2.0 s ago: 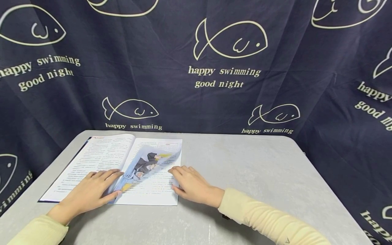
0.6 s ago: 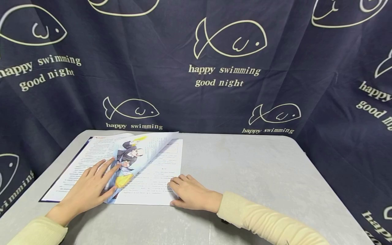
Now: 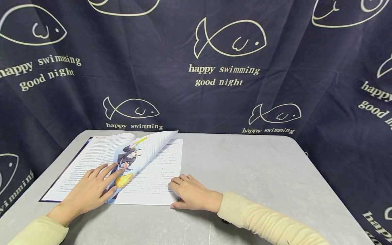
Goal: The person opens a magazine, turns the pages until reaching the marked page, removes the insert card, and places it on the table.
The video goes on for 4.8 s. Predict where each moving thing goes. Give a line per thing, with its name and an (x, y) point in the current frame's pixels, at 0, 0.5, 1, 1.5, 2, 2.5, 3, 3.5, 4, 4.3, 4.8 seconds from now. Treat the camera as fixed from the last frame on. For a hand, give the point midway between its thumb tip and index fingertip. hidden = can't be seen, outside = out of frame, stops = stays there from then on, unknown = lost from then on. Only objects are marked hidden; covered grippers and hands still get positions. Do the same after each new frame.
left hand: (123, 179) (124, 181) (123, 180) (122, 181) (122, 182) (120, 182) (120, 185) (121, 186) (122, 187) stops
right hand: (172, 198) (173, 198) (173, 198) (173, 198) (173, 198) (173, 198) (174, 200) (174, 200) (175, 197) (176, 194) (175, 188)

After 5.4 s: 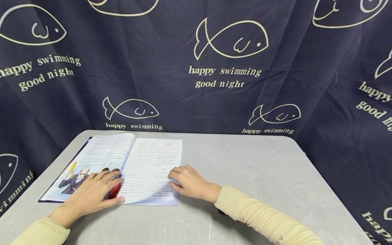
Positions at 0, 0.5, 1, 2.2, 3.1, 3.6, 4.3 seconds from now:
left hand: (126, 191) (128, 193) (128, 192) (124, 179) stops
right hand: (173, 183) (170, 178) (170, 177) (173, 180) (172, 197) stops

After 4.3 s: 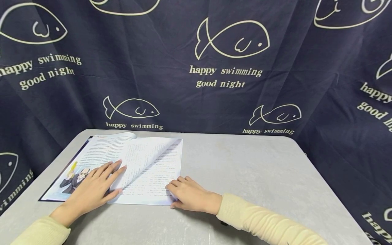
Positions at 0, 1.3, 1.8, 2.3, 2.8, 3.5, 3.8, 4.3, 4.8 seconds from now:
left hand: (126, 180) (124, 181) (122, 181) (120, 184) (120, 185) (127, 189) stops
right hand: (172, 200) (173, 200) (174, 199) (175, 196) (177, 190) (175, 183) (173, 179) (172, 176) (173, 176)

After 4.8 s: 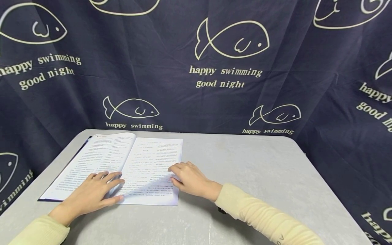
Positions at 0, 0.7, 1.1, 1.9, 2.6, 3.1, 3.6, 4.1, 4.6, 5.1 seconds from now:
left hand: (127, 191) (125, 187) (124, 181) stops
right hand: (172, 176) (175, 170) (175, 175) (175, 190) (173, 196) stops

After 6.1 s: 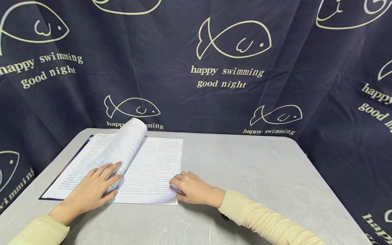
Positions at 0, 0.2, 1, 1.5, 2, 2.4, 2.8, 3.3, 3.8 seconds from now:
left hand: (122, 184) (121, 186) (126, 191) (128, 194) (128, 193) (127, 190) (126, 187) (125, 181) (125, 177)
right hand: (177, 192) (178, 189) (176, 183) (174, 178) (174, 176) (175, 176) (176, 171) (176, 173) (174, 181)

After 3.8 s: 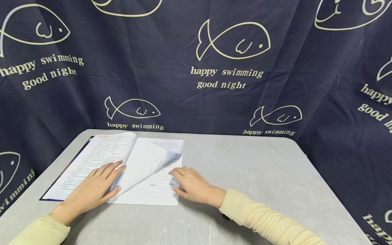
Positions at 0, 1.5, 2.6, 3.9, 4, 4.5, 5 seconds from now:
left hand: (125, 178) (127, 181) (126, 181) (123, 182) (122, 183) (121, 185) (123, 186)
right hand: (174, 181) (173, 197) (173, 197) (174, 197) (174, 197) (176, 196) (178, 192)

